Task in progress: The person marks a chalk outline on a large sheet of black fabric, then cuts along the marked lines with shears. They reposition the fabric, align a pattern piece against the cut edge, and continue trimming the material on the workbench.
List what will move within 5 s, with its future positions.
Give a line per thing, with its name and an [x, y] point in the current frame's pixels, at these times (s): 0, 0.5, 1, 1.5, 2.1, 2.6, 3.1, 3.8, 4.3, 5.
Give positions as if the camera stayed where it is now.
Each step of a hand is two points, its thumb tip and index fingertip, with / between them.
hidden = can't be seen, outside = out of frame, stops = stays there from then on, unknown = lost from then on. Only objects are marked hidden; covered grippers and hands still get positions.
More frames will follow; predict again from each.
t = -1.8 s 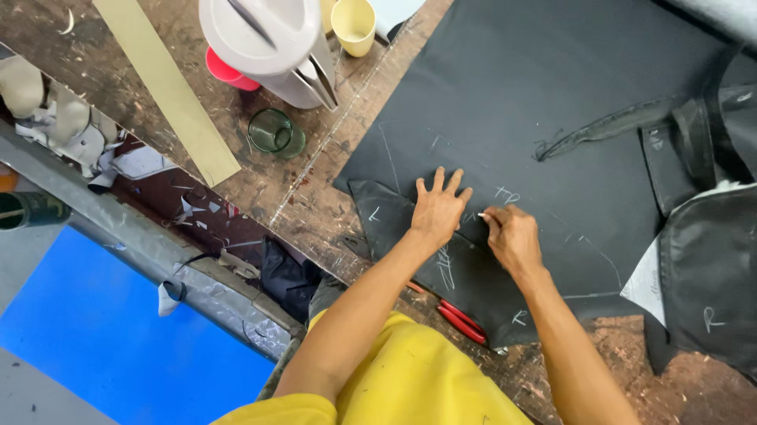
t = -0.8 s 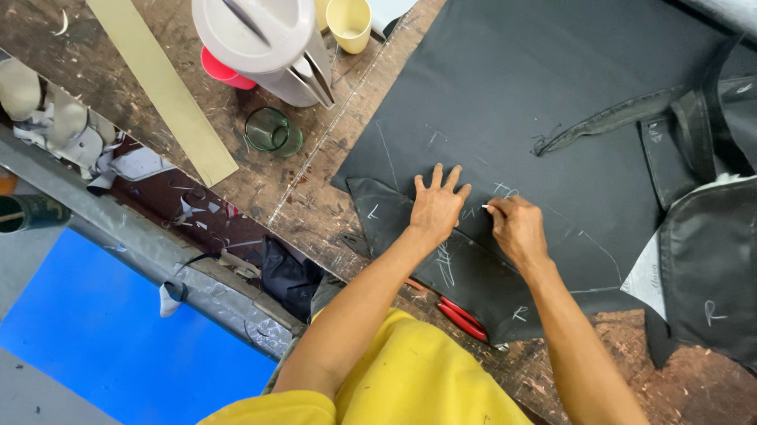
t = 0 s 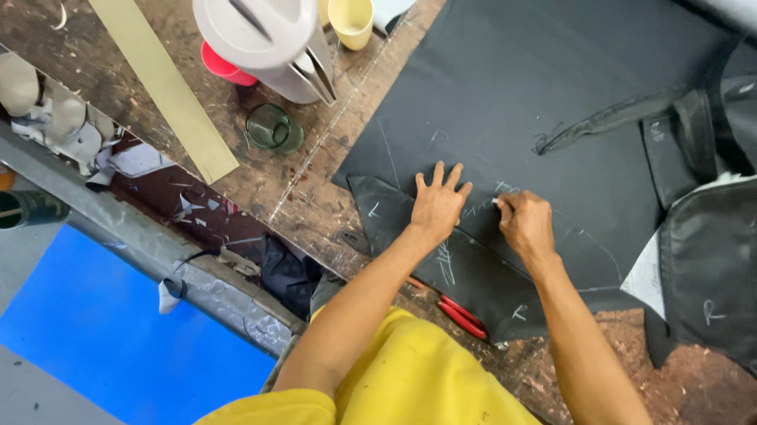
white chalk stick: [496, 201] [469, 207] [560, 255] [565, 347] [520, 290] [530, 320] [497, 288] [430, 205] [492, 247] [575, 277]
left hand: [453, 221]/[468, 184] [448, 215]/[462, 180] [457, 224]/[470, 191] [412, 232]/[416, 208] [410, 223]/[413, 195] [378, 239]/[367, 218] [394, 233]/[385, 208] [417, 220]/[425, 177] [419, 214]/[420, 167] [531, 282]/[552, 261]
right hand: [502, 200]/[502, 196] [474, 209]/[470, 202] [554, 254]/[557, 245] [563, 341]/[565, 336] [517, 288]/[519, 281] [527, 317]/[529, 309] [496, 289]/[497, 282] [430, 204]/[435, 205] [495, 244]/[492, 243] [587, 282]/[591, 278]

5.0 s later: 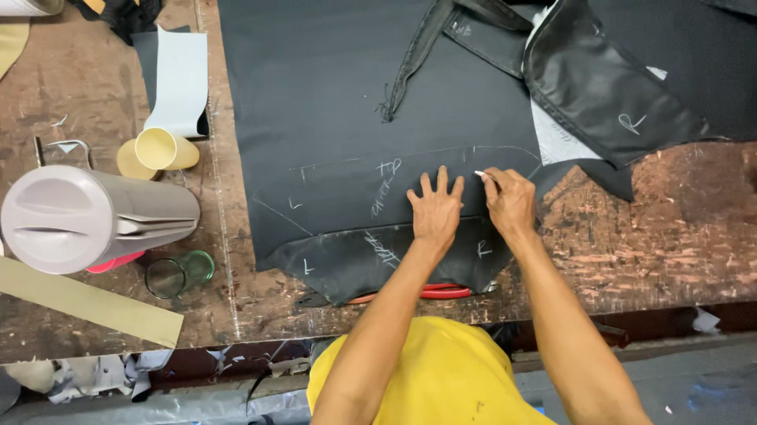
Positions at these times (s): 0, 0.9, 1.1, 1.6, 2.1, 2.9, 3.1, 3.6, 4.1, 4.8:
white chalk stick: [483, 175] [507, 183] [530, 204] [559, 244] [563, 230] [561, 231] [578, 233] stops
black pattern piece marked L and R: [388, 256] [388, 256] [414, 258] [425, 265] [325, 331] hidden hidden hidden hidden hidden
red-handled shears: hidden hidden hidden hidden hidden outside outside outside outside [665, 314]
left hand: [459, 204]/[459, 177] [459, 212]/[462, 184] [433, 232]/[424, 208] [384, 265]/[382, 251] [288, 362]/[285, 347] [328, 334]/[319, 317] [334, 316]/[334, 278] [369, 282]/[364, 266] [464, 229]/[466, 230] [476, 244]/[481, 247]
right hand: [486, 173]/[487, 167] [505, 181]/[505, 176] [524, 202]/[528, 196] [552, 244]/[555, 234] [558, 234]/[563, 223] [560, 249]/[565, 235] [613, 250]/[619, 234] outside outside [669, 355]/[647, 334]

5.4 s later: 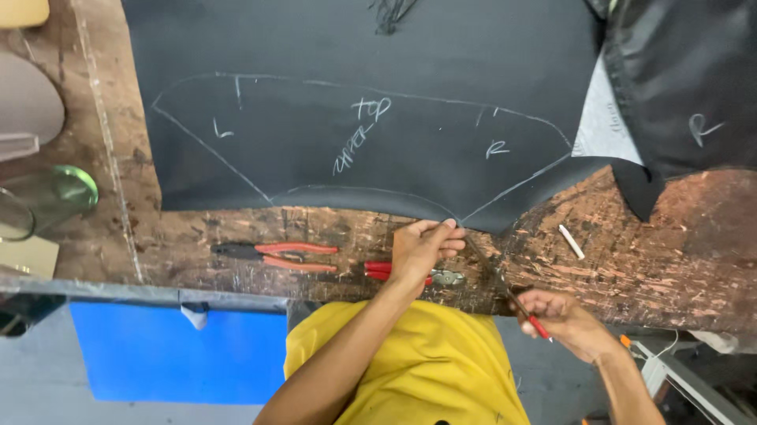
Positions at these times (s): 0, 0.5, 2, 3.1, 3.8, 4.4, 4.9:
red-handled shears: [509, 293] [493, 266] [492, 212] [441, 168] [399, 151] [359, 132] [298, 117]
large black fabric sheet: [378, 65] [367, 77] [357, 54] [360, 35] [354, 19] [346, 9] [338, 7]
narrow black fabric strip: hidden hidden hidden [419, 175] [406, 169] [394, 160] [382, 157]
left hand: [450, 222]/[454, 227] [442, 219]/[446, 225] [440, 199]/[448, 202] [448, 192]/[456, 198] [456, 192]/[463, 194] [461, 187]/[467, 193] [459, 184]/[466, 190]
right hand: [522, 326]/[515, 312] [517, 301]/[506, 286] [532, 245]/[518, 231] [482, 192]/[474, 180] [446, 170]/[437, 162] [412, 138]/[402, 132] [346, 121]/[350, 110]

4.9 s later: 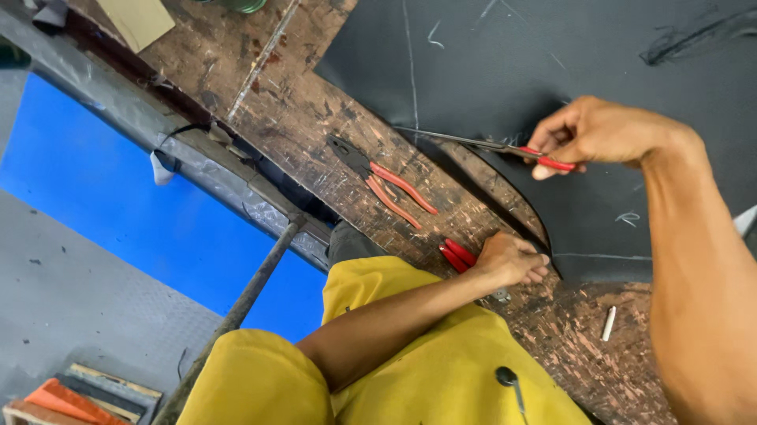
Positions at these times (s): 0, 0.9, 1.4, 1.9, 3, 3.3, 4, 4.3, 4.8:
red-handled shears: [503, 148] [525, 208] [466, 230] [421, 210] [416, 196] [416, 198] [418, 163] [416, 141] [412, 89]
large black fabric sheet: [591, 83] [614, 45] [614, 45] [614, 45] [623, 49] [627, 42] [632, 40] stops
narrow black fabric strip: [491, 192] [285, 220] [255, 216] hidden hidden hidden hidden hidden hidden
left hand: [545, 259]/[543, 264] [264, 271]/[258, 272] [231, 223]/[227, 216] [399, 124]/[398, 132] [397, 131]/[397, 141] [399, 131]/[399, 142] [399, 134]/[400, 145] stops
right hand: [534, 176]/[535, 165] [542, 250]/[538, 237] [476, 263]/[473, 249] [421, 246]/[422, 235] [411, 234]/[413, 223] [411, 236]/[413, 225] [413, 200]/[414, 192] [416, 180]/[414, 173] [411, 132]/[412, 127]

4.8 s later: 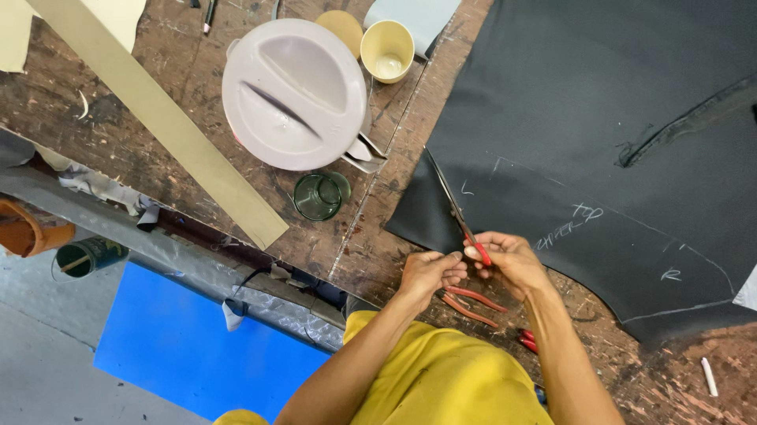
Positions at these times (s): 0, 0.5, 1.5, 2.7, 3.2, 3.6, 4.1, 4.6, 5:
red-handled shears: [460, 217] [507, 270] [506, 336] [485, 324] [501, 323] [506, 325] [503, 327] [517, 329] [529, 328]
triangular black fabric scrap: [420, 215] [317, 284] hidden hidden hidden hidden hidden hidden hidden
left hand: [456, 253]/[460, 260] [324, 332]/[330, 319] [576, 311]/[594, 308] [679, 324]/[696, 317] [591, 321]/[615, 320] stops
right hand: [470, 249]/[469, 244] [513, 321]/[509, 307] [480, 353]/[477, 342] [457, 336]/[460, 326] [467, 337]/[471, 329] [470, 341]/[473, 330] [468, 341]/[470, 334] [483, 343]/[484, 337] [492, 343]/[495, 335]

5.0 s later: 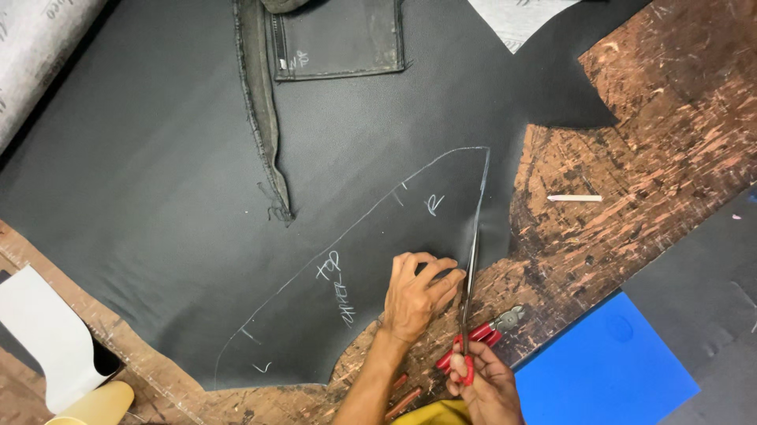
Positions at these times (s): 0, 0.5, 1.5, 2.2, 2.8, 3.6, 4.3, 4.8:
red-handled shears: [467, 301] [477, 278] [485, 247] [511, 217] [541, 180] [549, 157] [557, 133] [544, 132]
left hand: [455, 290]/[459, 272] [458, 291]/[462, 274] [458, 293]/[462, 276] [472, 279]/[472, 260] [465, 267]/[455, 253] [506, 200]/[473, 178] [513, 203]/[481, 180] [514, 206]/[482, 183]
right hand: [458, 358]/[456, 344] [473, 333]/[467, 325] [484, 295]/[481, 288] [524, 260]/[510, 261] [583, 215]/[570, 217] [596, 170]/[587, 170] [609, 134]/[595, 134] [595, 128]/[584, 131]

